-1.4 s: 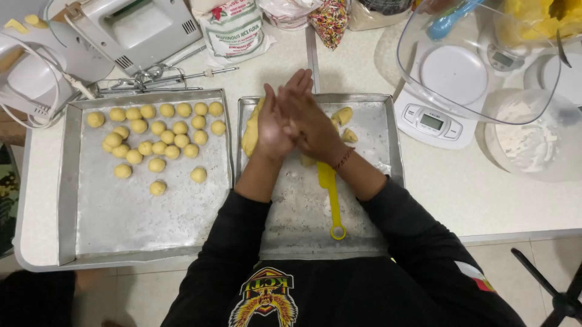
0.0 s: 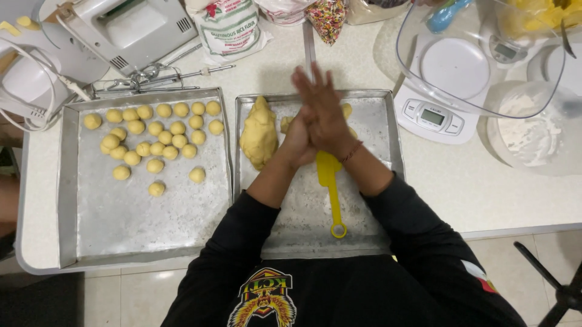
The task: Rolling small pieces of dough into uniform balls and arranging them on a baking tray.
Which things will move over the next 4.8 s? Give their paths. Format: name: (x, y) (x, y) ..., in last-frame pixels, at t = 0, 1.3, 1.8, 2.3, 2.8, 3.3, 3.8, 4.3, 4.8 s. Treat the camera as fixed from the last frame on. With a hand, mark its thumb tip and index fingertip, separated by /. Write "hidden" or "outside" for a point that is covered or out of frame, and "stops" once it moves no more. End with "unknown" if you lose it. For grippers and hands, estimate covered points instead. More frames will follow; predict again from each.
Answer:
yellow dough ball: hidden hidden (305, 118) (291, 118) (169, 125) (157, 150) (144, 176) stops
small yellow dough piece: hidden (328, 122) (328, 122) (328, 122) (326, 121) (325, 115) (297, 116) (294, 121) (291, 126)
left hand: (301, 97)/(320, 76) (275, 124)/(283, 85) (301, 102)/(306, 86) (278, 85)/(292, 105) (181, 129)/(164, 116) (164, 144)/(142, 130) (291, 95)/(310, 103) (283, 100)/(308, 113) (276, 93)/(302, 121)
right hand: (301, 115)/(290, 78) (279, 136)/(267, 100) (319, 106)/(302, 63) (333, 76)/(328, 64) (330, 126)/(321, 115) (325, 128)/(324, 112) (293, 127)/(293, 105) (294, 127)/(289, 116) (295, 137)/(289, 105)

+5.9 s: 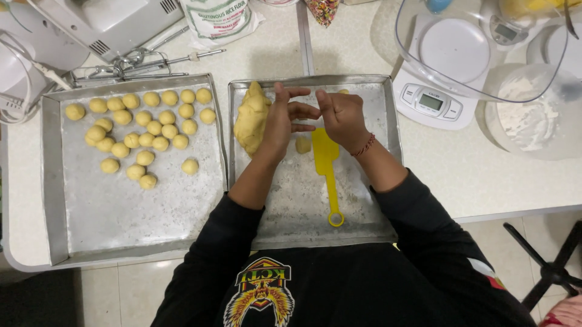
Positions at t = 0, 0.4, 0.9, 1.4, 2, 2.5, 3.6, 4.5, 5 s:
small yellow dough piece: hidden hidden (291, 99) (291, 104) (291, 109) hidden (302, 116) (333, 113) (281, 109)
left hand: (273, 84)/(309, 92) (259, 82)/(299, 96) (261, 82)/(300, 92) (274, 86)/(314, 118) (277, 81)/(302, 103) (260, 82)/(318, 91) (261, 83)/(284, 111) (284, 85)/(319, 97) (265, 85)/(284, 118)
right hand: (321, 92)/(329, 121) (294, 141)/(280, 103) (297, 119)/(290, 95) (331, 83)/(336, 111) (302, 137)/(290, 111) (290, 121)/(285, 93) (305, 123)/(293, 104) (322, 103)/(323, 105) (296, 126)/(288, 113)

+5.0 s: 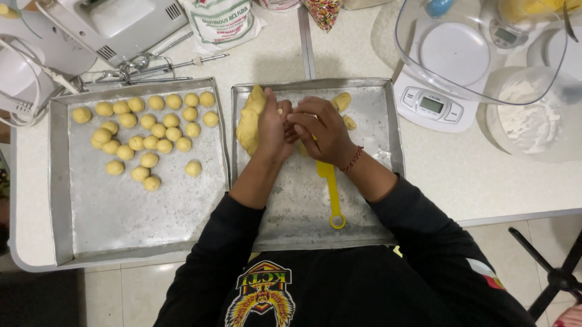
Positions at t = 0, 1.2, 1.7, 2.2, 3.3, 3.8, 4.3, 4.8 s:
small yellow dough piece: (281, 112) hidden hidden hidden (272, 100) (300, 109) (303, 107) (297, 106)
left hand: (266, 88)/(285, 120) (264, 89)/(295, 105) (266, 86)/(308, 88) (292, 91)/(313, 121) (266, 88)/(276, 80) (296, 94)/(306, 85) (311, 102)/(316, 88) (303, 95)/(307, 88)
right hand: (296, 128)/(288, 115) (283, 160)/(274, 118) (287, 125)/(284, 104) (341, 85)/(339, 115) (305, 120)/(302, 103) (305, 100)/(309, 92) stops

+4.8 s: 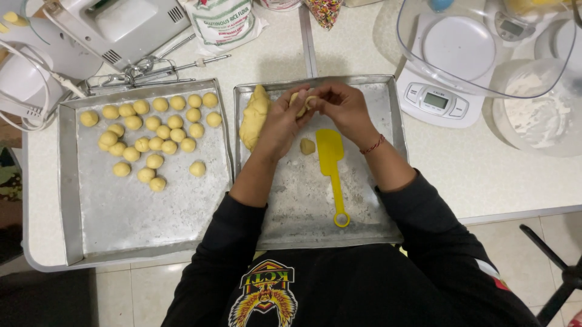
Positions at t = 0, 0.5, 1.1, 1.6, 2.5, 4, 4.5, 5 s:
small yellow dough piece: (298, 104) (296, 102) (303, 95) (304, 110) (302, 111) (312, 109) (304, 107) (308, 112)
small yellow dough scrap: (312, 102) (336, 79) hidden hidden hidden hidden hidden hidden
left hand: (304, 92)/(308, 85) (299, 95)/(289, 77) (283, 87)/(305, 82) (307, 99)/(292, 82) (296, 95)/(306, 96) (302, 92)/(318, 101) (296, 93)/(313, 107) (308, 101)/(312, 110)
right hand: (308, 99)/(310, 94) (331, 80)/(332, 74) (299, 105)/(301, 90) (299, 116)/(302, 83) (302, 110)/(307, 105) (308, 102)/(313, 100) (303, 104)/(303, 101) (302, 118)/(303, 102)

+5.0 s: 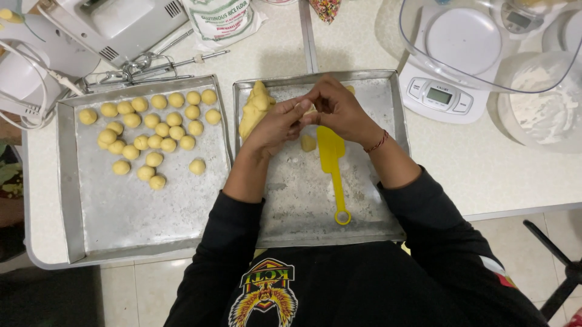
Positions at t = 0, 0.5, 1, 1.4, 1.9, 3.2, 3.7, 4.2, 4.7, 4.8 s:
small yellow dough piece: (308, 109) (309, 96) (308, 110) (308, 108) (305, 97) (303, 101) (303, 106) (305, 104) (307, 112) (306, 104)
left hand: (308, 98)/(313, 107) (298, 87)/(315, 102) (303, 93)/(308, 106) (300, 88)/(318, 113) (294, 84)/(317, 102) (296, 84)/(315, 102) (316, 96)/(320, 108) (297, 84)/(319, 97) stops
right hand: (303, 116)/(304, 100) (307, 99)/(309, 81) (298, 111)/(308, 101) (304, 110)/(313, 105) (305, 103)/(306, 90) (308, 104)/(308, 96) (308, 112)/(310, 102) (307, 104)/(306, 92) (306, 98)/(309, 101) (318, 89)/(316, 84)

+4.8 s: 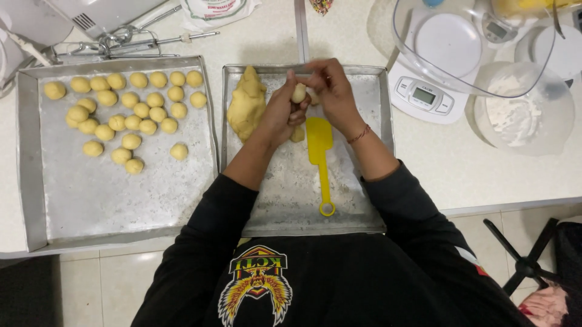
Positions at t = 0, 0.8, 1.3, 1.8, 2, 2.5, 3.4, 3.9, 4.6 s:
small yellow dough piece: (298, 93) (305, 90) (309, 88) (309, 82) (310, 87) (312, 83) (309, 85) (303, 77) (299, 96)
left hand: (293, 72)/(310, 92) (280, 70)/(310, 73) (306, 84)/(309, 77) (304, 81)/(308, 75) (312, 86)/(311, 72) (314, 90)/(310, 71) (318, 92)/(312, 69) (302, 80)/(305, 70) (296, 83)/(308, 85)
right hand: (311, 78)/(309, 73) (303, 89)/(311, 101) (320, 75)/(320, 95) (332, 64)/(320, 93) (312, 66)/(311, 96) (328, 64)/(320, 90) (309, 70)/(313, 91) (302, 82)/(306, 70) (301, 87)/(302, 88)

